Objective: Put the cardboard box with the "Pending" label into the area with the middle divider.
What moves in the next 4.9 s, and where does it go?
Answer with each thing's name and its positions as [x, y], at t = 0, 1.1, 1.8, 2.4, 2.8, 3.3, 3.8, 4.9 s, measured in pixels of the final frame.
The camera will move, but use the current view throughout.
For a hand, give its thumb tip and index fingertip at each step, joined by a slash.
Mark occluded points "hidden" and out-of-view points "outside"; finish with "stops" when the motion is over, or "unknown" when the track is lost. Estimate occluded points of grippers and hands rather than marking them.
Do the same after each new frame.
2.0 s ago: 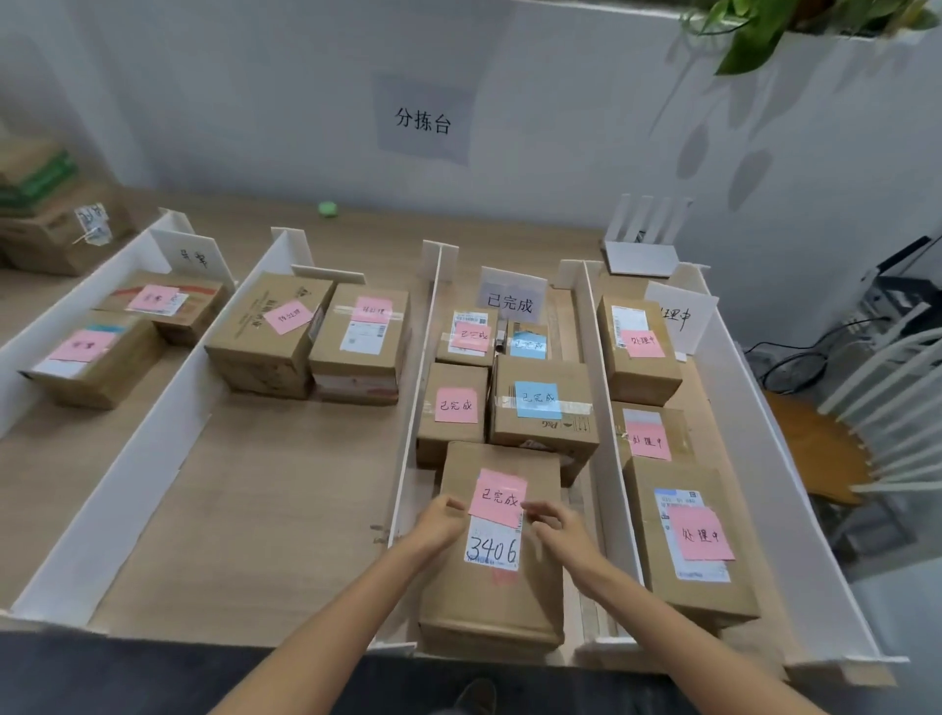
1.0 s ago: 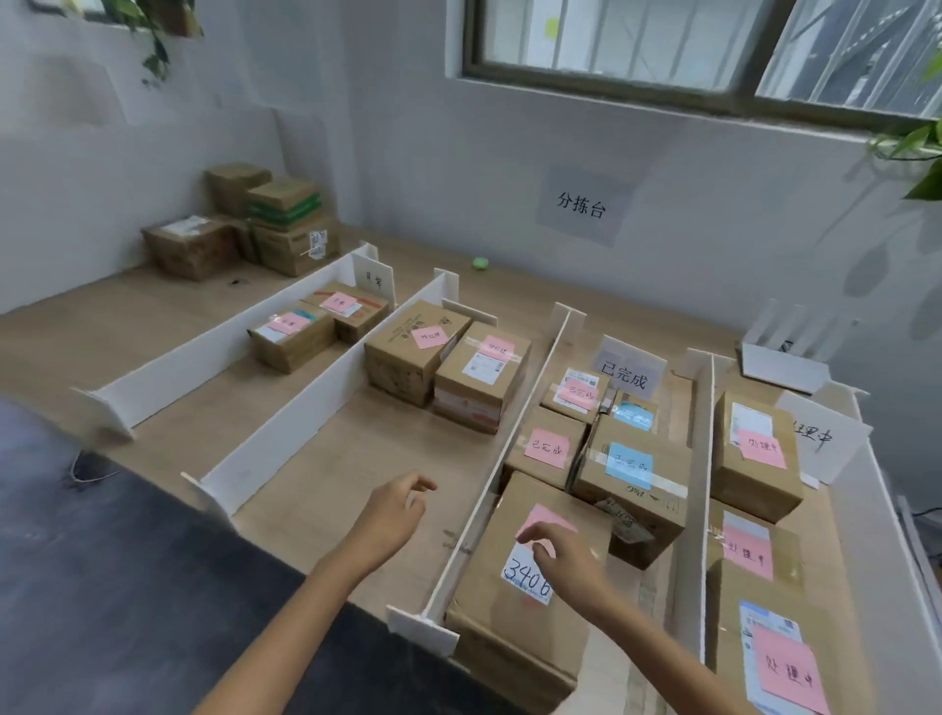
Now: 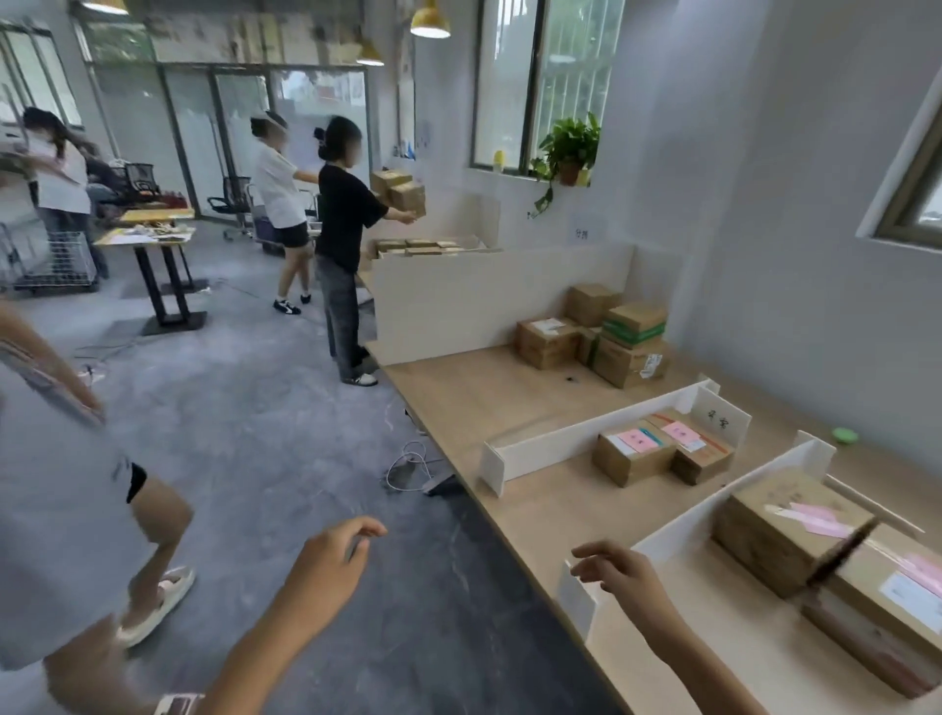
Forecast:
red-striped cardboard box with pink Pending note: [548, 342] [548, 342] [548, 342] [537, 359] [541, 344] [522, 330] [518, 339] [574, 412]
left hand: [363, 539]/[388, 534] [427, 343]/[438, 340] [501, 316]/[507, 313] [506, 328]/[508, 329] [499, 320]/[499, 306] [467, 289]/[481, 292] [448, 303]/[458, 275] [521, 352]/[537, 324]
right hand: [603, 564]/[576, 563] [541, 375]/[527, 371] [551, 334]/[547, 332] [545, 346]/[549, 348] [550, 336]/[557, 337] [513, 320]/[514, 316] [496, 326]/[509, 335] [553, 388]/[566, 363]

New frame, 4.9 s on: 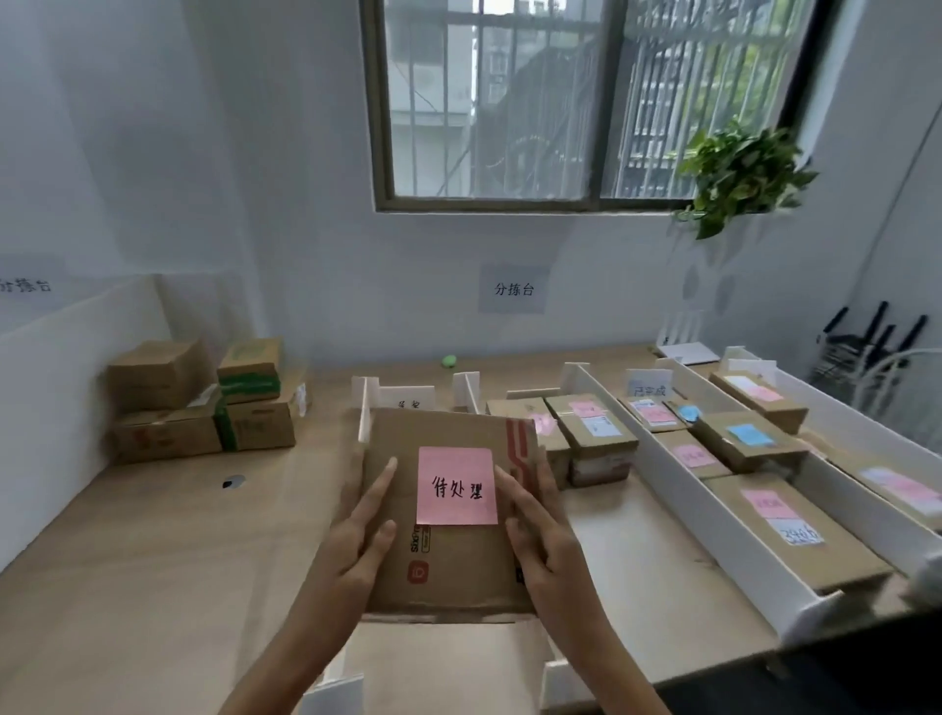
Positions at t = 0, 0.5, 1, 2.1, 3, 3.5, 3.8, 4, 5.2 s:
red-striped cardboard box with pink Pending note: [453, 513] [604, 508] [654, 432] [590, 496] [559, 491] stops
left hand: [396, 512]/[398, 449] [564, 495]/[598, 467] [622, 420]/[651, 405] [564, 482]/[589, 473] [516, 495]/[531, 473] [296, 690]/[324, 643] outside [49, 669]/[98, 634] [216, 363]/[209, 363]
right hand: [508, 513]/[495, 466] [638, 521]/[638, 478] [687, 421]/[679, 388] [608, 480]/[587, 470] [579, 468]/[567, 476] [442, 535]/[427, 548] [352, 578]/[329, 598] [325, 547]/[296, 558] [264, 348]/[274, 353]

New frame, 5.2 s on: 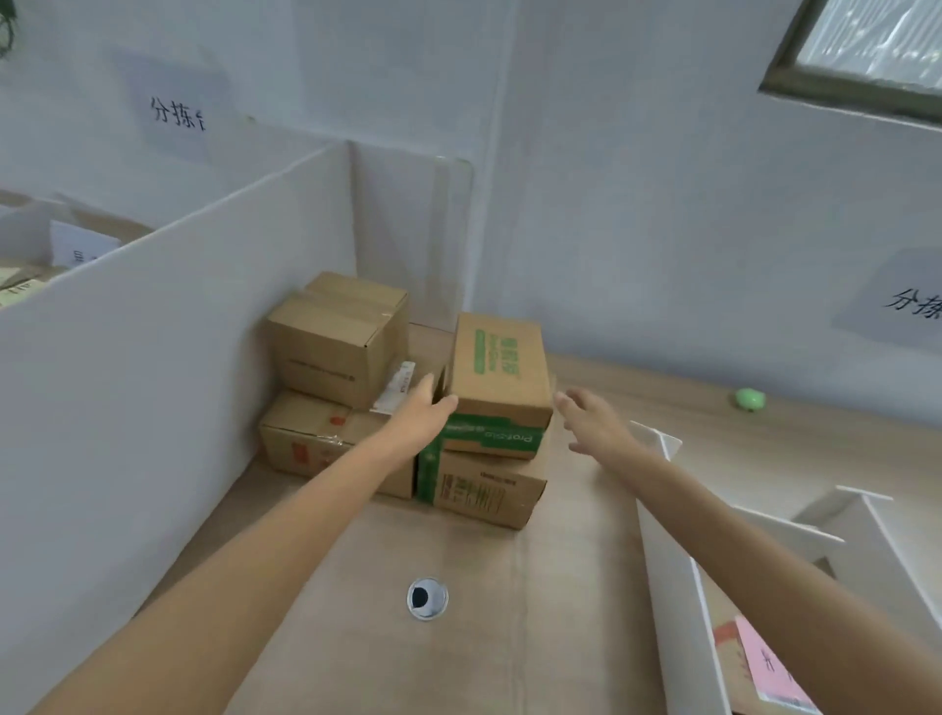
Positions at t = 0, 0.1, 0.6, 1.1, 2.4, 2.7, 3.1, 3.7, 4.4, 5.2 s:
green-taped cardboard box with pink Pending note: [497, 383] [496, 382] [568, 426] hidden hidden hidden hidden hidden outside outside
left hand: [452, 390]/[431, 370] [451, 380]/[438, 380] [516, 501]/[481, 436] unknown
right hand: [556, 391]/[558, 390] [544, 386]/[539, 399] [688, 497]/[667, 470] unknown

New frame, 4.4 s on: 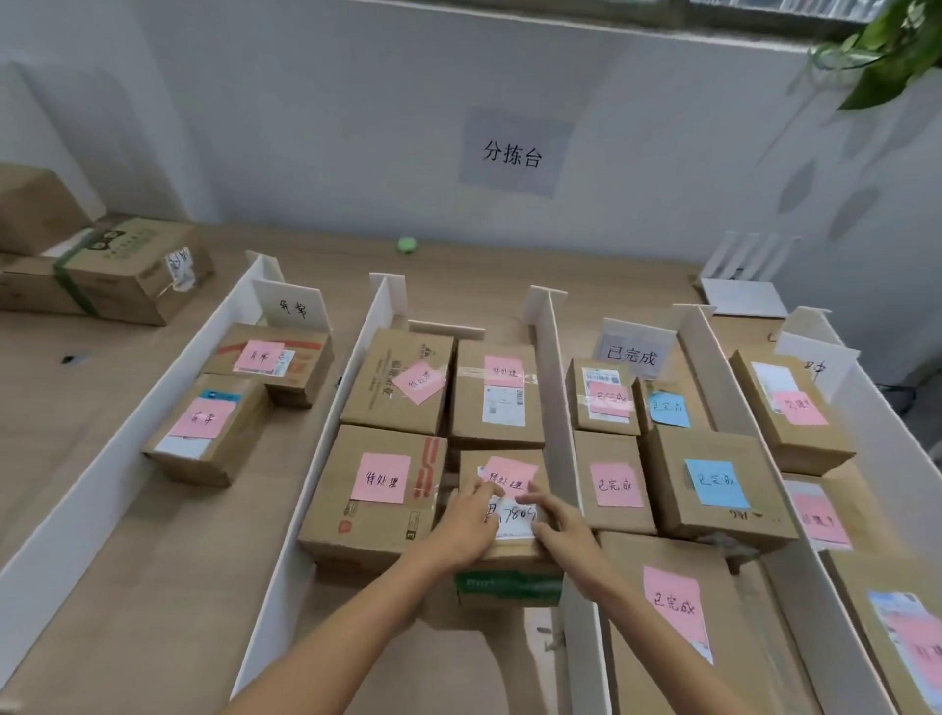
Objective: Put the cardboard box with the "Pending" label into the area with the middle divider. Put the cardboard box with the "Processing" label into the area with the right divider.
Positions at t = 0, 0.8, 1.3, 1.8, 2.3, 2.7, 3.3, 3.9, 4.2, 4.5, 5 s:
green-taped cardboard box with pink Pending note: [505, 523] [491, 508] stops
green cat-logo cardboard box with pink Processing note: [132, 268] [132, 268] [132, 268] [132, 268] [132, 268] [132, 268] [125, 271] outside outside outside outside
left hand: [498, 508]/[506, 489] [389, 449]/[400, 409] outside outside outside outside [38, 281]/[45, 263] outside outside outside unknown
right hand: [533, 518]/[515, 499] [486, 455]/[461, 444] [180, 563]/[112, 584] outside outside [59, 294]/[23, 291] [111, 276]/[116, 267] outside outside outside unknown

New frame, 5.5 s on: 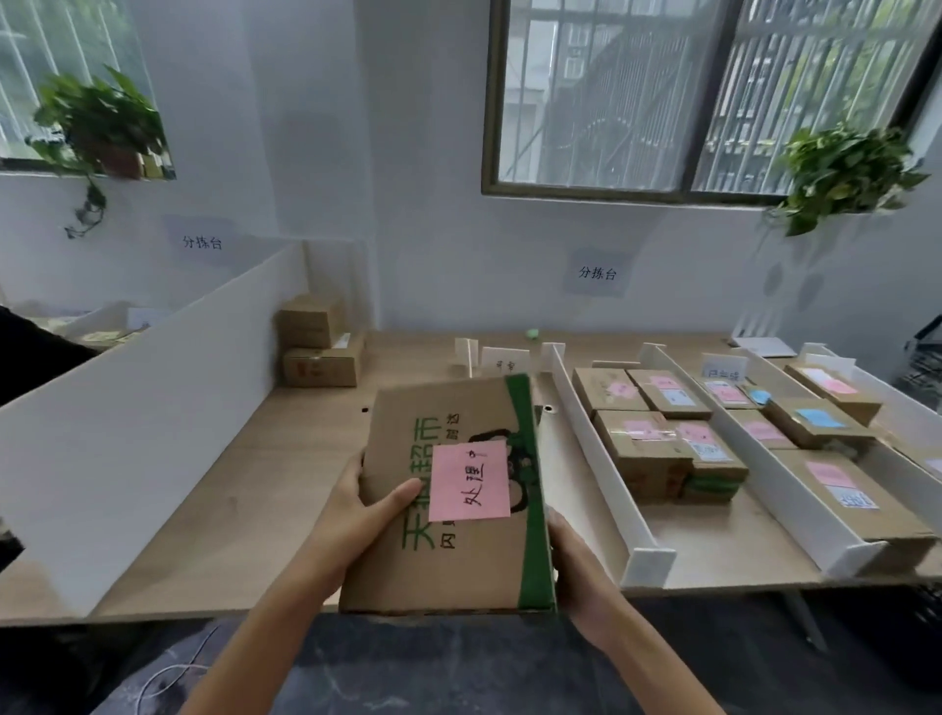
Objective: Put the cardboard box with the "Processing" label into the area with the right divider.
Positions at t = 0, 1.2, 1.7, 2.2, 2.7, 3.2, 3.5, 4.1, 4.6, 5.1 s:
green cat-logo cardboard box with pink Processing note: [449, 494] [850, 505] outside outside [893, 372] [829, 360] [814, 383] [801, 382] [801, 382] hidden
left hand: [425, 482]/[394, 448] [936, 448]/[933, 395] outside outside outside/[926, 322] [867, 335]/[855, 333] [861, 356]/[854, 352] [865, 348]/[859, 346] [941, 434]/outside [912, 547]/[918, 532]
right hand: [542, 497]/[512, 500] outside outside outside outside [909, 334]/[916, 323] [894, 351]/[885, 336] [928, 356]/[917, 353] [926, 419]/[941, 420] [843, 484]/[853, 494]

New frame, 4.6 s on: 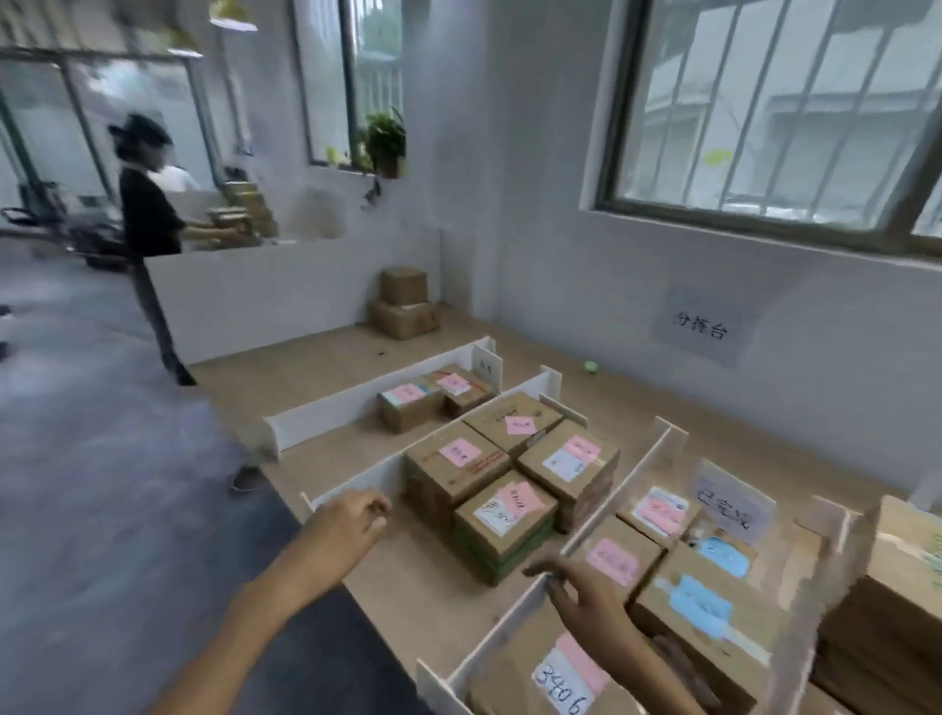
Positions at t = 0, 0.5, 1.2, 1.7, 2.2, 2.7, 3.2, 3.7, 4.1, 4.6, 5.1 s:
small plain cardboard box with pink Processing note: [402, 284] [402, 284] [402, 284] [402, 284] [402, 284] [401, 285] [398, 282] [343, 268] [272, 287] [221, 297] [197, 373]
left hand: [384, 522]/[398, 517] [121, 464]/[130, 459] [113, 381]/[120, 378] [203, 307]/[210, 310] [314, 277]/[320, 277] [378, 279]/[376, 268] [366, 275]/[368, 269] [292, 251]/[315, 260] [209, 257]/[250, 273] [136, 269]/[168, 247] [151, 336]/[174, 334]
right hand: [543, 578]/[521, 577] [284, 487]/[260, 487] [260, 393]/[240, 391] [298, 330]/[285, 327] [365, 299]/[353, 291] [399, 273]/[408, 279] [396, 277]/[391, 276] [336, 261]/[339, 259] [233, 260]/[268, 252] [166, 277]/[211, 290] [148, 323]/[187, 334]

